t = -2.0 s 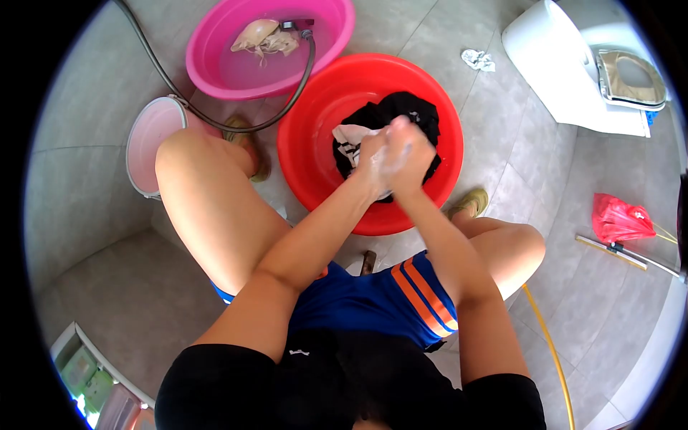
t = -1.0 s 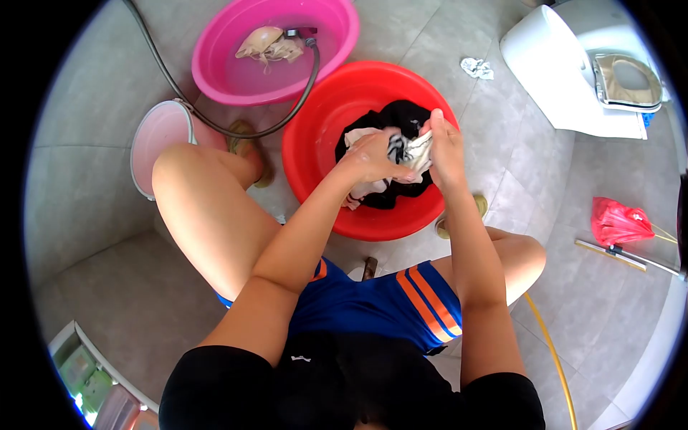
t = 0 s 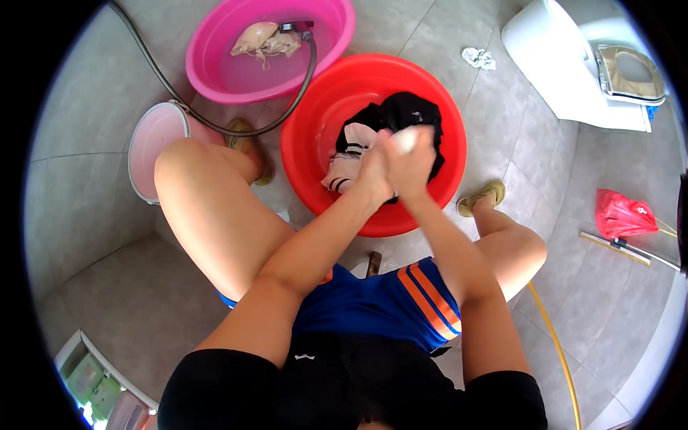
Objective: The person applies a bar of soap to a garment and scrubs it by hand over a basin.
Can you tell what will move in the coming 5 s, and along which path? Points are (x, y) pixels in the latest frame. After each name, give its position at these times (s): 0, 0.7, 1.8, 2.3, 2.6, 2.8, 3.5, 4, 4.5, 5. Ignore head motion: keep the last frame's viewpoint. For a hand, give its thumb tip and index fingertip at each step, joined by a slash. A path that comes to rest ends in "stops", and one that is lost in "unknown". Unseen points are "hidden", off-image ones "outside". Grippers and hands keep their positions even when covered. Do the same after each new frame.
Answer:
white garment with black stripes: (368, 159) (366, 159) (371, 148) (355, 160) (375, 156) (379, 170) (386, 174) (383, 144) (374, 163) (374, 164)
left hand: (377, 133)/(395, 138) (392, 130)/(399, 139) (367, 107)/(376, 110) (364, 136)/(372, 141) (374, 127)/(384, 140) (390, 130)/(398, 138) (416, 140)/(416, 144) (387, 104)/(395, 110) (366, 115)/(369, 125) (380, 124)/(390, 133)
right hand: (378, 143)/(401, 138) (401, 136)/(400, 151) (386, 163)/(387, 149) (358, 158)/(375, 153) (360, 160)/(368, 153) (404, 125)/(405, 135) (432, 118)/(423, 132) (382, 162)/(380, 141) (350, 170)/(363, 152) (388, 137)/(390, 145)

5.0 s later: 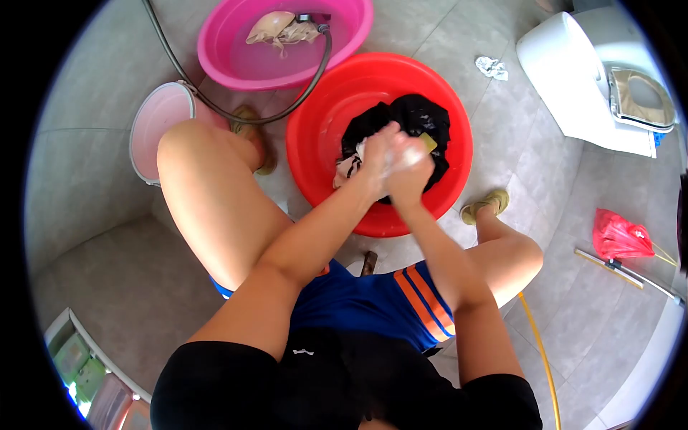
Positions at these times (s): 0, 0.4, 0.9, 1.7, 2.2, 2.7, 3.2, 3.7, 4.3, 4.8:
white garment with black stripes: (382, 163) (391, 170) (388, 175) (348, 168) (343, 167) (337, 165) (392, 171) (390, 156) (385, 171) (385, 176)
left hand: (391, 124)/(400, 133) (409, 128)/(414, 137) (401, 166)/(392, 149) (383, 137)/(374, 139) (385, 125)/(377, 130) (393, 123)/(387, 131) (426, 134)/(431, 137) (391, 115)/(402, 128) (419, 126)/(424, 138) (412, 125)/(416, 138)
right hand: (399, 138)/(400, 146) (419, 135)/(417, 144) (410, 129)/(407, 130) unknown

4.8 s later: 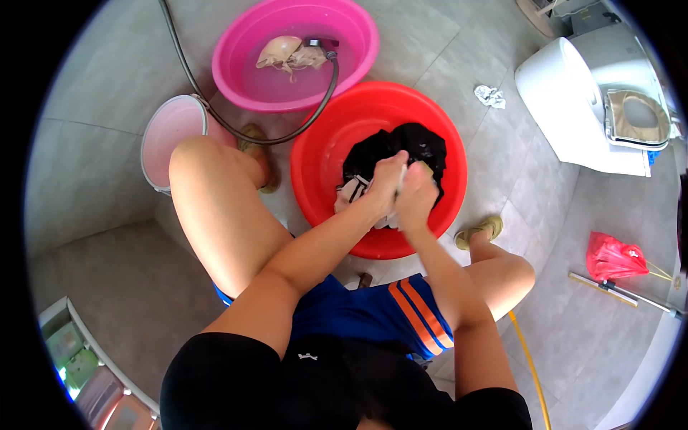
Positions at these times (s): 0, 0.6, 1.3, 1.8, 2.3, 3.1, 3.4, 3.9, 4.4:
white garment with black stripes: (378, 200) (387, 186) (388, 197) (389, 198) (381, 193) (402, 177) (393, 194) (388, 197) (383, 195)
left hand: (406, 153)/(409, 165) (409, 150)/(409, 151) (392, 146)/(397, 160) (412, 150)/(416, 159) (408, 159)/(411, 172) (397, 128)/(404, 133) (402, 149)/(407, 166) (414, 163)/(420, 172) (410, 157)/(413, 172)
right hand: (416, 167)/(410, 173) (395, 200)/(396, 179) (396, 169)/(414, 164) (420, 156)/(420, 167) (428, 159)/(422, 172) (434, 172)/(429, 160) (395, 174)/(412, 179) (437, 155)/(425, 171) (418, 169)/(413, 180)

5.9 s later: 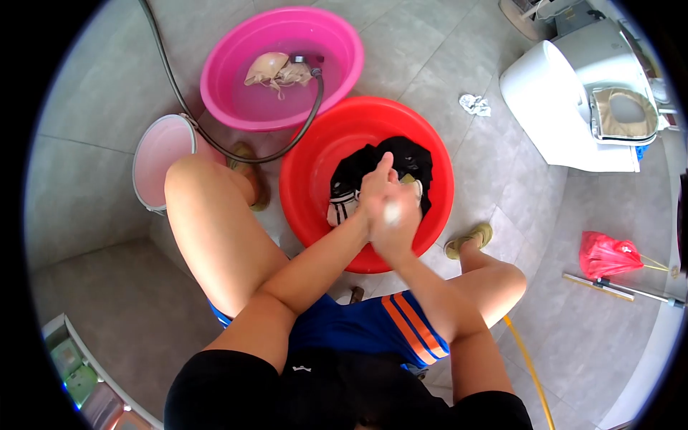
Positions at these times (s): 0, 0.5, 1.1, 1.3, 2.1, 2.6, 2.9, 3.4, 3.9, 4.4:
white garment with black stripes: (368, 206) (374, 214) (387, 212) (385, 209) (384, 207) (371, 212) (374, 214) (401, 202) (382, 196) (377, 195)
left hand: (392, 165)/(399, 180) (400, 175)/(410, 182) (418, 196)/(401, 176) (398, 188)/(394, 175) (387, 167)/(402, 176) (394, 172)/(401, 183) (395, 170)/(399, 185) (412, 193)/(400, 184) (369, 145)/(381, 157) (379, 155)/(385, 173)
right hand: (384, 187)/(402, 178) (409, 172)/(406, 185) (409, 163)/(415, 172) (405, 186)/(415, 168) (394, 171)/(407, 169) (405, 180)/(396, 192) (410, 176)/(403, 188) (437, 155)/(435, 166) (392, 189)/(400, 174) (370, 193)/(377, 198)

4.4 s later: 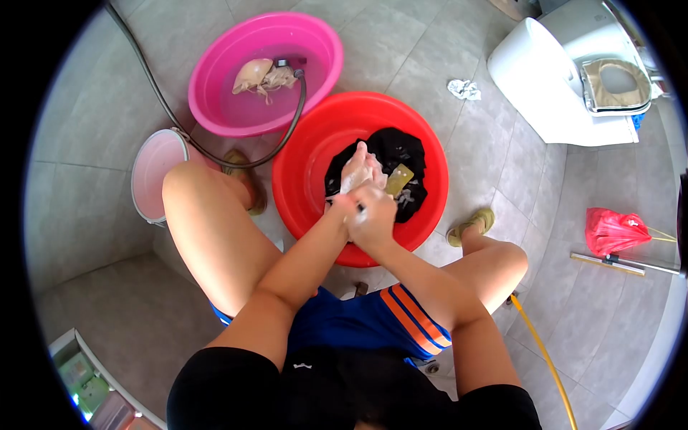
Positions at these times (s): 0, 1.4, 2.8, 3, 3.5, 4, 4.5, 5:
white garment with black stripes: (363, 185) (361, 176) (365, 196) (363, 199) (372, 196) (370, 189) (366, 196) (370, 203)
left hand: (364, 147)/(372, 163) (368, 139)/(381, 134) (378, 165)/(388, 171) (367, 161)/(376, 169) (394, 191)/(386, 156) (387, 168)/(387, 152) (370, 162)/(381, 163) (386, 169)/(388, 170)
right hand: (352, 183)/(360, 188) (360, 195)/(367, 169) (393, 164)/(392, 176) (387, 168)/(387, 180) (405, 150)/(400, 160) (372, 208)/(373, 189) (355, 199)/(373, 185) (402, 162)/(397, 176)

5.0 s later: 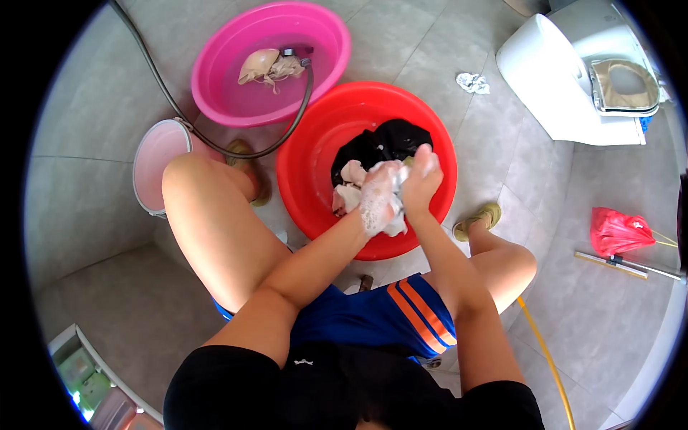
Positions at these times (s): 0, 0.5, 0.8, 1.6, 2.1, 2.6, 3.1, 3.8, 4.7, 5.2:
white garment with black stripes: (378, 196) (371, 190) (397, 192) (377, 169) (387, 187) (385, 183) (389, 185) (388, 162) (369, 178) (379, 181)
left hand: (395, 161)/(397, 162) (385, 156)/(388, 162) (410, 164)/(408, 167) (348, 120)/(372, 125) (385, 152)/(397, 157) (390, 147)/(398, 155) (388, 146)/(392, 154) (399, 132)/(402, 131) (369, 135)/(380, 150) (395, 156)/(397, 151)
right hand: (413, 155)/(407, 169) (398, 171)/(394, 182) (431, 140)/(415, 160) (393, 171)/(392, 158) (396, 148)/(418, 143) (389, 158)/(393, 163) (402, 151)/(395, 162) (381, 190)/(385, 153) (369, 167)/(388, 164) (398, 151)/(407, 157)

